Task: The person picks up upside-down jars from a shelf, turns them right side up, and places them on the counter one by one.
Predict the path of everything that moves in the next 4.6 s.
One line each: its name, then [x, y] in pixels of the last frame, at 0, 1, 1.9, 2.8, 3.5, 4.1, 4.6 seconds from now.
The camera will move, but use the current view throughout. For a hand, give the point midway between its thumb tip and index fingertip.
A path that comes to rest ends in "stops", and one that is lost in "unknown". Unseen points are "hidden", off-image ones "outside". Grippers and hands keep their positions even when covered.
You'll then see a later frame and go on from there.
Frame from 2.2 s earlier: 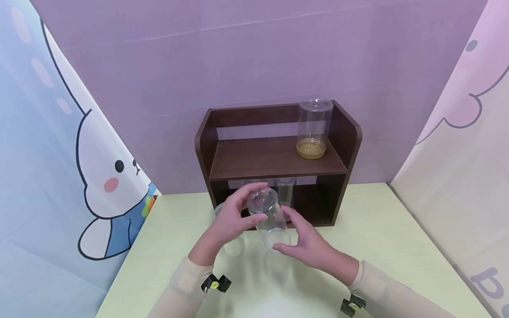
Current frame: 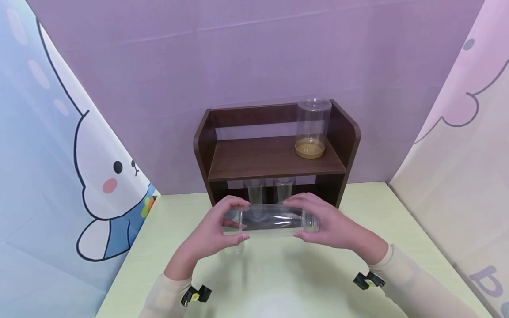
clear jar with translucent lid: [278, 219] [272, 209] [276, 206] [285, 215] [287, 221] [284, 232] [278, 229]
left hand: [247, 222] [239, 214] [245, 218] [264, 235] [266, 236] [249, 226] [231, 224]
right hand: [288, 220] [302, 203] [305, 196] [303, 192] [295, 197] [282, 210] [272, 211]

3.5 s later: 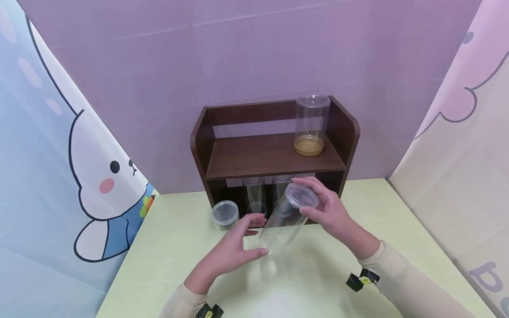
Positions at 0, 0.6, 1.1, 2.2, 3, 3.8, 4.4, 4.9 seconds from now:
clear jar with translucent lid: [286, 219] [284, 230] [277, 228] [268, 224] [261, 225] stops
left hand: [265, 235] [248, 226] [230, 223] [200, 213] stops
right hand: [295, 195] [282, 208] [271, 210] [261, 208] [254, 210] [254, 210] [256, 208] [269, 209]

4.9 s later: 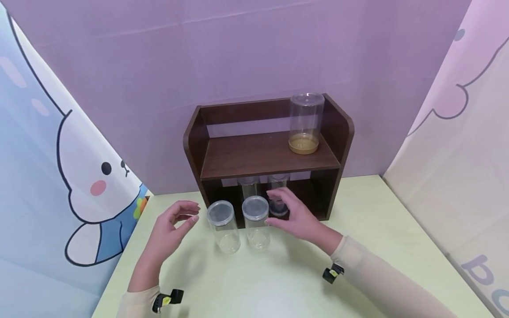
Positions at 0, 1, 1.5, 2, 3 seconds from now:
right hand: [265, 209] [300, 198] [308, 174] [310, 144] [306, 126]

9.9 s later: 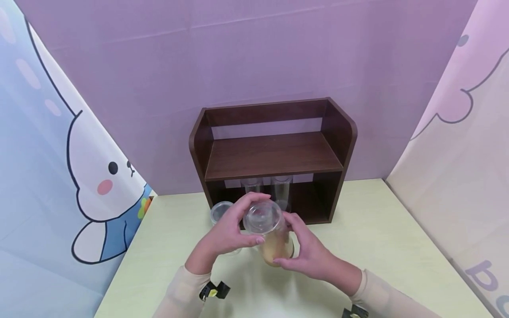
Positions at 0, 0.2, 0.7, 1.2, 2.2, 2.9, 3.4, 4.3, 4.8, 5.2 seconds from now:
wide clear jar with tan lid: [270, 232] [270, 232] [271, 229] [275, 230] [272, 225] [268, 222] [269, 221] [277, 222] [280, 227] [280, 227]
left hand: [267, 219] [266, 218] [257, 218] [251, 221] [243, 226] [239, 224] [241, 224] [253, 236] [261, 242] [262, 243]
right hand: [272, 238] [273, 238] [278, 236] [284, 233] [289, 223] [294, 220] [295, 217] [295, 209] [289, 208] [288, 207]

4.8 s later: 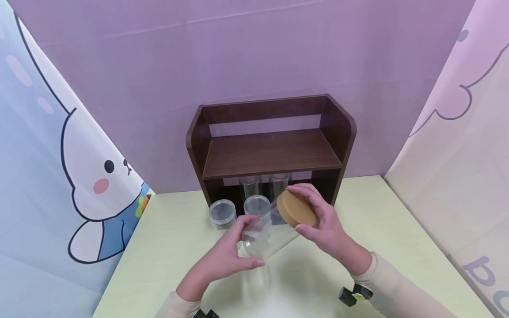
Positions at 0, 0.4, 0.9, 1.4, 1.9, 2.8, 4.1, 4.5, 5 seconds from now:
wide clear jar with tan lid: [278, 225] [278, 225] [281, 226] [291, 230] [295, 230] [298, 223] [294, 223] stops
left hand: [259, 240] [261, 241] [261, 242] [243, 245] [223, 245] [200, 221] [198, 215] stops
right hand: [288, 207] [287, 206] [287, 209] [294, 214] [292, 218] [292, 211] [288, 213] stops

